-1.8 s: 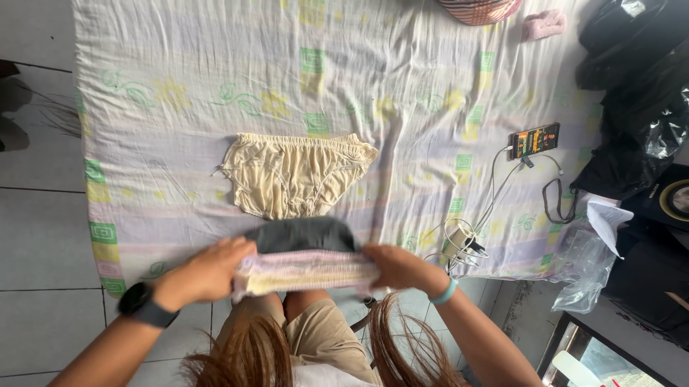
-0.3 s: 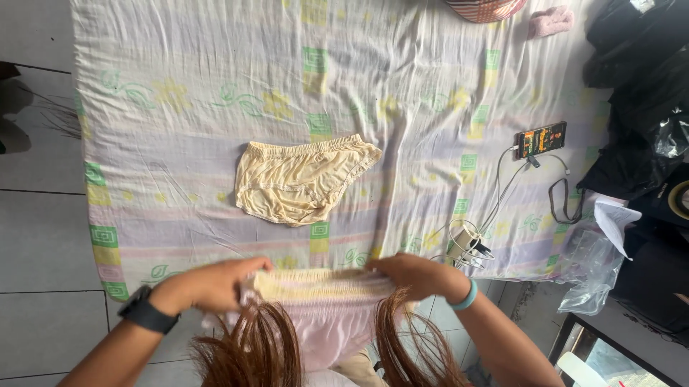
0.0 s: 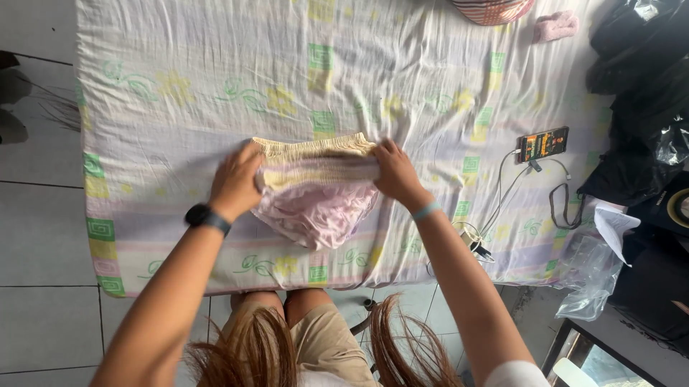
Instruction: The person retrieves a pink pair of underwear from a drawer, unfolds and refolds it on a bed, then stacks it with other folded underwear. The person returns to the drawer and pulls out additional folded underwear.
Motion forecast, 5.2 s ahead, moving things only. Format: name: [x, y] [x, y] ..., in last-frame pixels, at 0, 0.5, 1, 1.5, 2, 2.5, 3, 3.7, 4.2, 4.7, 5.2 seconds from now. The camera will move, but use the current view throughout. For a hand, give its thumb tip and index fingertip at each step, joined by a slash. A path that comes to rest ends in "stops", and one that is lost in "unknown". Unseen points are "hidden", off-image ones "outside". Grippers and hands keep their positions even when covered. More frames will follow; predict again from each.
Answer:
stack of pastel underwear: [317, 199] [318, 201] [290, 273] outside outside outside outside outside outside outside outside
left hand: [261, 181]/[264, 167] [258, 191]/[266, 176] [292, 284]/[299, 289] outside outside outside outside outside outside outside outside
right hand: [377, 184]/[373, 157] [364, 195]/[360, 140] [351, 227]/[315, 198] [315, 348]/[352, 352] outside outside outside outside outside outside outside

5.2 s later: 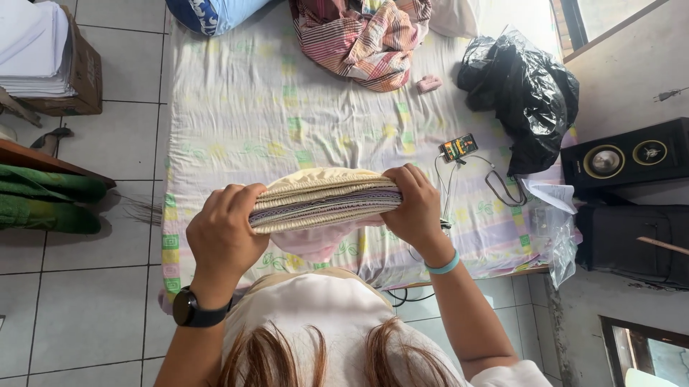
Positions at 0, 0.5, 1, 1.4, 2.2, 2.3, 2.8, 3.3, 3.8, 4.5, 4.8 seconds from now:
stack of pastel underwear: [325, 210] [288, 221] [343, 223] [322, 218] [303, 237] [298, 241] [295, 231] [306, 239] [306, 227] [304, 177] [304, 244]
cream underwear: [323, 181] [281, 200] [344, 197] [288, 144] [305, 203] [290, 210] [296, 212] [304, 221] [297, 183] [293, 118] [298, 185]
left hand: [264, 217]/[262, 194] [336, 239]/[337, 170] [294, 255]/[291, 223] [251, 220]/[255, 201] [280, 234]/[297, 223] [267, 236]/[283, 225] [244, 230]/[247, 218] [252, 248]/[261, 225] [259, 244]/[265, 223] [262, 181]/[273, 159] [266, 221]/[277, 206]
right hand: [380, 199]/[385, 183] [347, 233]/[342, 208] [398, 218]/[396, 198] [386, 217]/[392, 201] [315, 263]/[305, 215] [319, 260]/[308, 214] [340, 229]/[341, 207] [349, 250]/[352, 227] [353, 234]/[345, 210] [339, 177]/[338, 159] [342, 228]/[337, 210]

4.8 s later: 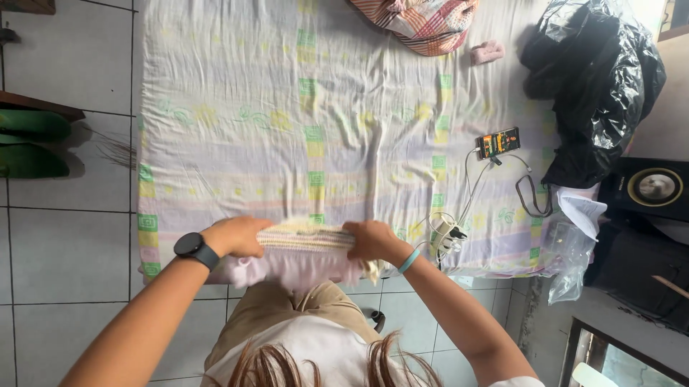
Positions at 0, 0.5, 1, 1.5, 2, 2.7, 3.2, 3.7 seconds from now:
stack of pastel underwear: [301, 258] [304, 204] [304, 190] stops
cream underwear: [304, 227] [303, 159] [307, 136] [304, 132] [304, 132] [304, 132] hidden hidden
left hand: [258, 259]/[273, 230] [270, 184]/[275, 166] [271, 167]/[273, 147] [276, 168]/[278, 137] [277, 157]/[269, 131] [299, 187]/[293, 160] [290, 266]/[294, 258] [226, 317]/[225, 311]
right hand: [348, 259]/[345, 230] [337, 176]/[334, 159] [329, 168]/[341, 155] [342, 150]/[340, 136] [330, 153]/[339, 132] [301, 239]/[296, 219] [345, 207]/[350, 182] [381, 299]/[374, 297]

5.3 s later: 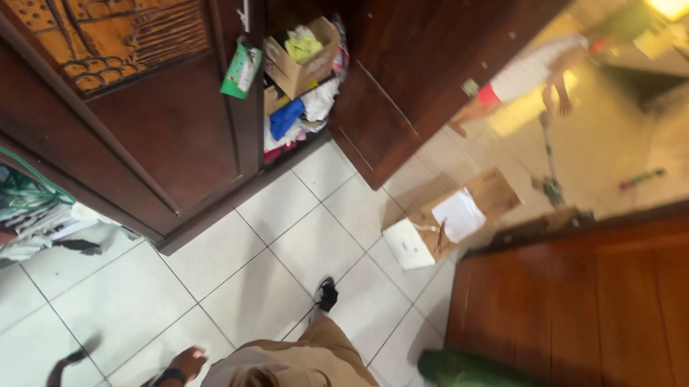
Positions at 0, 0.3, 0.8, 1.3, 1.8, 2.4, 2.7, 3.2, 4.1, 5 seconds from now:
dark wooden drawer: hidden hidden [298, 19] [298, 19] [298, 19] [310, 10] [322, 15] [341, 6] outside outside
left hand: [216, 352]/[212, 346] [265, 328]/[260, 325] [283, 281]/[278, 282] [278, 163]/[272, 161] outside outside [300, 10]/[285, 10] [309, 23]/[296, 23] [325, 19]/[310, 5] outside

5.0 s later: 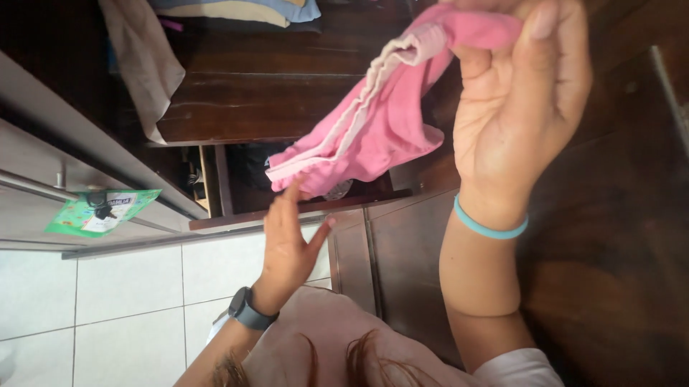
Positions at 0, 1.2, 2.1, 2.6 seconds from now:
bright pink underwear: [371, 124] [278, 182] [250, 189] [250, 189]
black underwear: hidden [340, 132] [329, 144] [324, 105]
left hand: [331, 219]/[297, 179] [310, 244]/[292, 201] [306, 189]/[302, 168] [193, 167]/[188, 116]
right hand: [543, 18]/[510, 27] [390, 105]/[385, 93] [374, 80]/[392, 69] [444, 64]/[438, 41]

